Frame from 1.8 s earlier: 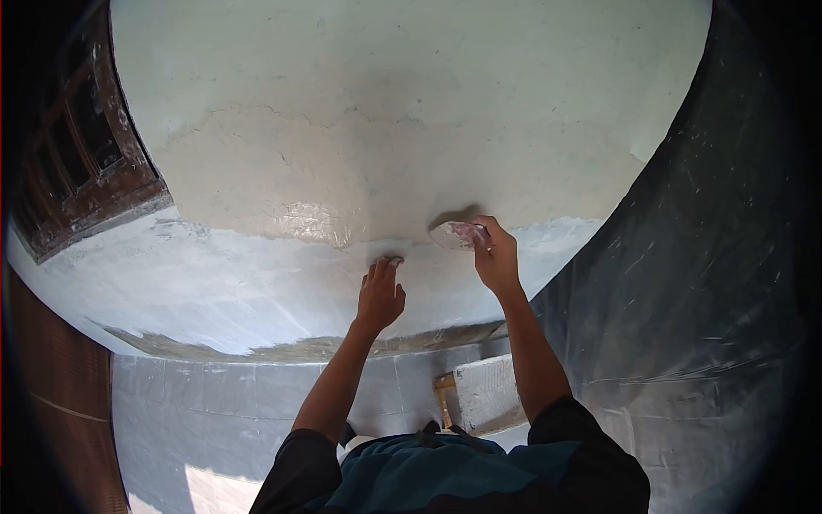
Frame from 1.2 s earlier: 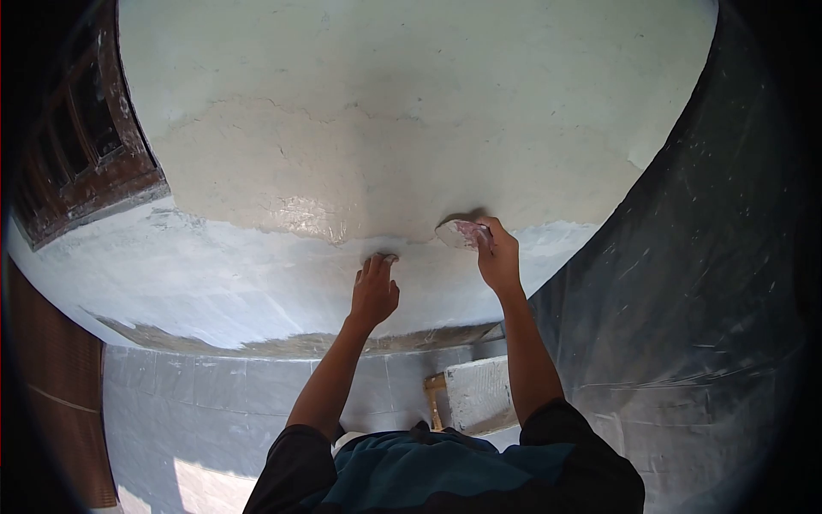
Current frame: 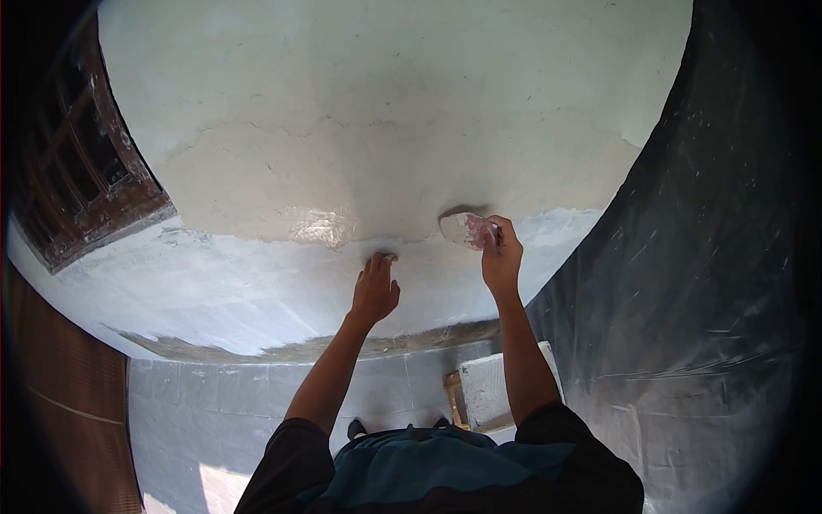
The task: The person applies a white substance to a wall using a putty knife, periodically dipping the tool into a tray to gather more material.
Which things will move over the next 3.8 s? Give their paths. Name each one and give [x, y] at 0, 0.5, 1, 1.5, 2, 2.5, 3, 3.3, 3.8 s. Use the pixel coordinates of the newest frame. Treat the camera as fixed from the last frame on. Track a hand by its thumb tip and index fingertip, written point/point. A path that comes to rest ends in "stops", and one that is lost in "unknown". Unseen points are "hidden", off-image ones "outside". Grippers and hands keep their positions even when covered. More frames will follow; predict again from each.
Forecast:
red plastic putty scraper: [469, 230] [457, 234] [466, 237] [466, 231] [468, 232] [446, 236] [477, 240] [472, 242] [463, 239]
right hand: [484, 231]/[485, 222] [476, 238]/[479, 227] [480, 237]/[483, 227] [483, 232]/[485, 223] [479, 230]/[482, 221] [466, 238]/[468, 230] [484, 240]/[487, 231] stops

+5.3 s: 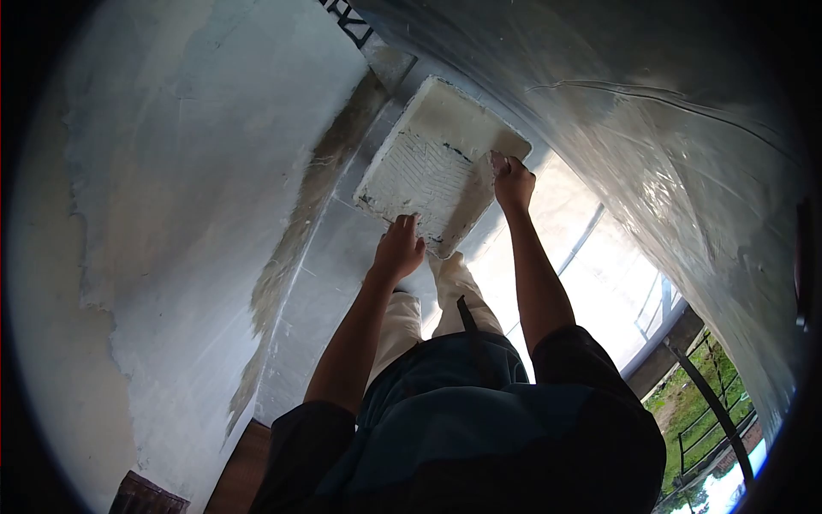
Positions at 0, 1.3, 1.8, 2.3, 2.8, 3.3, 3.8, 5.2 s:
red plastic putty scraper: [498, 164] [478, 166] [480, 157] [472, 169] [455, 192] [334, 207] [127, 299] [125, 263]
left hand: [421, 241]/[415, 215] [400, 266]/[392, 244] [396, 276]/[389, 257] [391, 277]/[383, 259] [380, 285]/[373, 269] [310, 286]/[291, 267] [215, 324]/[188, 310] [246, 348]/[231, 333]
right hand: [500, 157]/[502, 161] [479, 157]/[487, 161] [480, 150]/[488, 156] [473, 160]/[480, 165] [467, 179]/[469, 179] [351, 207]/[344, 192] [161, 310]/[132, 298] [148, 278]/[125, 280]

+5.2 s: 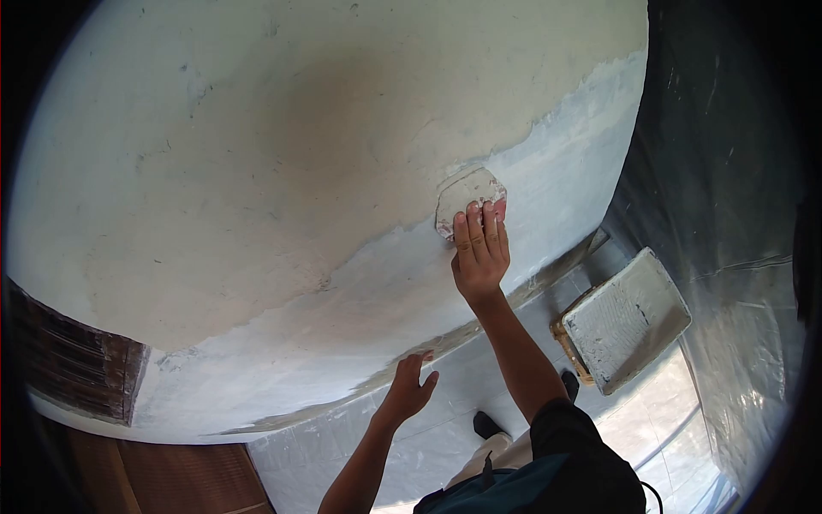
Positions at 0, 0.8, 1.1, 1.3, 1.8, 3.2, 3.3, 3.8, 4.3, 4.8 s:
red plastic putty scraper: [470, 203] [497, 200] [465, 174] [486, 139] [464, 170] [494, 157] [488, 160] [502, 155] [489, 162] [603, 224]
left hand: [435, 376]/[430, 353] [459, 296]/[442, 265] [452, 282]/[430, 253] [449, 279]/[427, 252] [446, 278]/[427, 253] [444, 283]/[427, 258] [446, 283]/[428, 257] [445, 281]/[427, 255] [448, 284]/[429, 258] [552, 290]/[539, 260]
right hand: [469, 235]/[459, 212] [526, 189]/[513, 173] [493, 157]/[473, 136] [516, 126]/[496, 100] [502, 144]/[482, 122] [517, 147]/[509, 126] [516, 150]/[506, 129] [524, 143]/[516, 127] [520, 154]/[511, 135] [625, 220]/[624, 208]

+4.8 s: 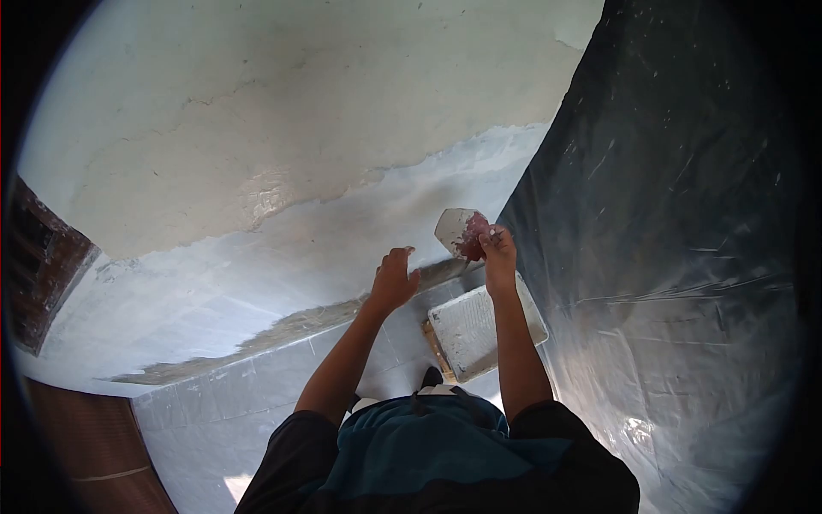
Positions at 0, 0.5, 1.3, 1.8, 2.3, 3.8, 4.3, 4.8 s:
red plastic putty scraper: [464, 234] [523, 303] [522, 331] [519, 332] [486, 334] [361, 206] [365, 202] [374, 229]
left hand: [416, 273]/[411, 250] [467, 318]/[465, 301] [469, 355]/[468, 341] unknown
right hand: [481, 235]/[483, 227] [532, 304]/[534, 301] [523, 326]/[526, 333] [519, 326]/[522, 335] [498, 330]/[499, 331] [355, 230]/[351, 212] [358, 227]/[352, 209] [371, 257]/[363, 238]

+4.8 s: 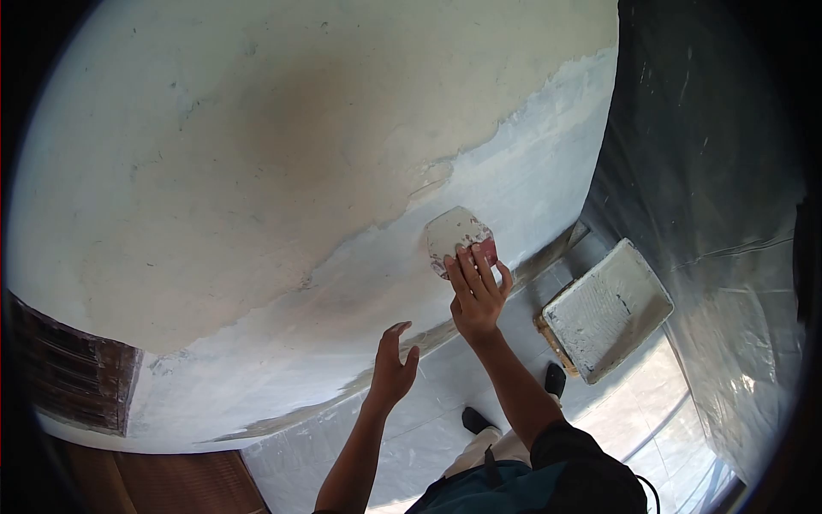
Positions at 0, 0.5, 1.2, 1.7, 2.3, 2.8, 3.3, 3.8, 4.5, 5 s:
red plastic putty scraper: [460, 242] [453, 195] [421, 178] [436, 171] [446, 169] [463, 143] [431, 179] [462, 153] [445, 170] [466, 151]
left hand: [416, 347]/[409, 321] [427, 284]/[414, 254] [423, 269]/[402, 243] [424, 267]/[402, 245] [431, 263]/[404, 245] [430, 264]/[402, 247] [432, 264]/[402, 247] [430, 265]/[409, 246] stops
right hand: [466, 278]/[450, 257] [480, 186]/[461, 173] [454, 158]/[431, 142] [460, 150]/[434, 136] [464, 154]/[446, 134] [480, 137]/[465, 115] [459, 156]/[442, 139] [481, 142]/[467, 122] [478, 151]/[469, 131] [486, 144]/[482, 124]

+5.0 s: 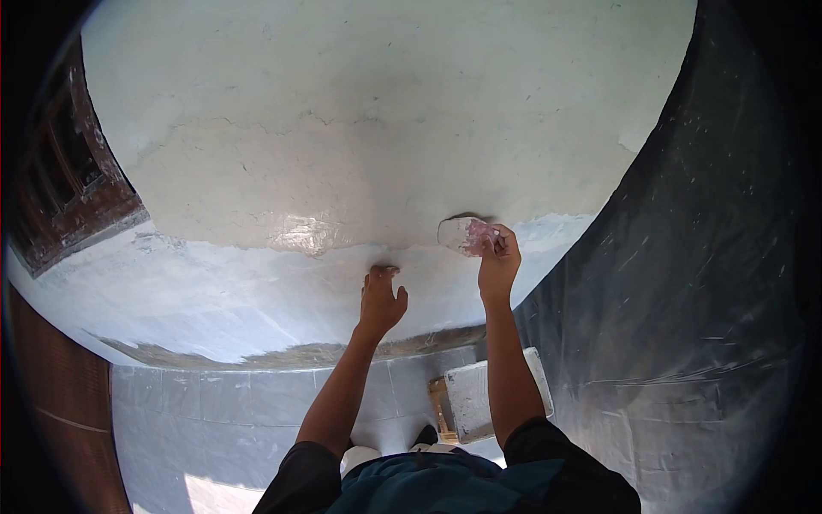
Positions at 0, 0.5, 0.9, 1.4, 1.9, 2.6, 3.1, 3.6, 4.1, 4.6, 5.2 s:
red plastic putty scraper: [467, 235] [452, 241] [473, 237] [531, 313] [544, 390] [531, 404] [522, 407] [505, 390] [482, 320] [460, 268] [448, 257]
left hand: [400, 290]/[396, 271] [402, 291]/[398, 271] [403, 290]/[399, 272] [469, 334]/[472, 316] [498, 393]/[501, 380] [472, 417]/[473, 407] [468, 418]/[469, 407] [458, 407]/[458, 394] [421, 349]/[420, 325] [405, 323]/[408, 298] [412, 315]/[415, 304]
right hand: [480, 237]/[485, 225] [474, 240]/[476, 228] [489, 240]/[491, 228] [543, 313]/[546, 307] [553, 387]/[555, 387] [534, 400]/[533, 407] [528, 400]/[528, 409] [516, 390]/[515, 389] [500, 324]/[497, 315] [462, 294]/[459, 279] [436, 279]/[433, 268]

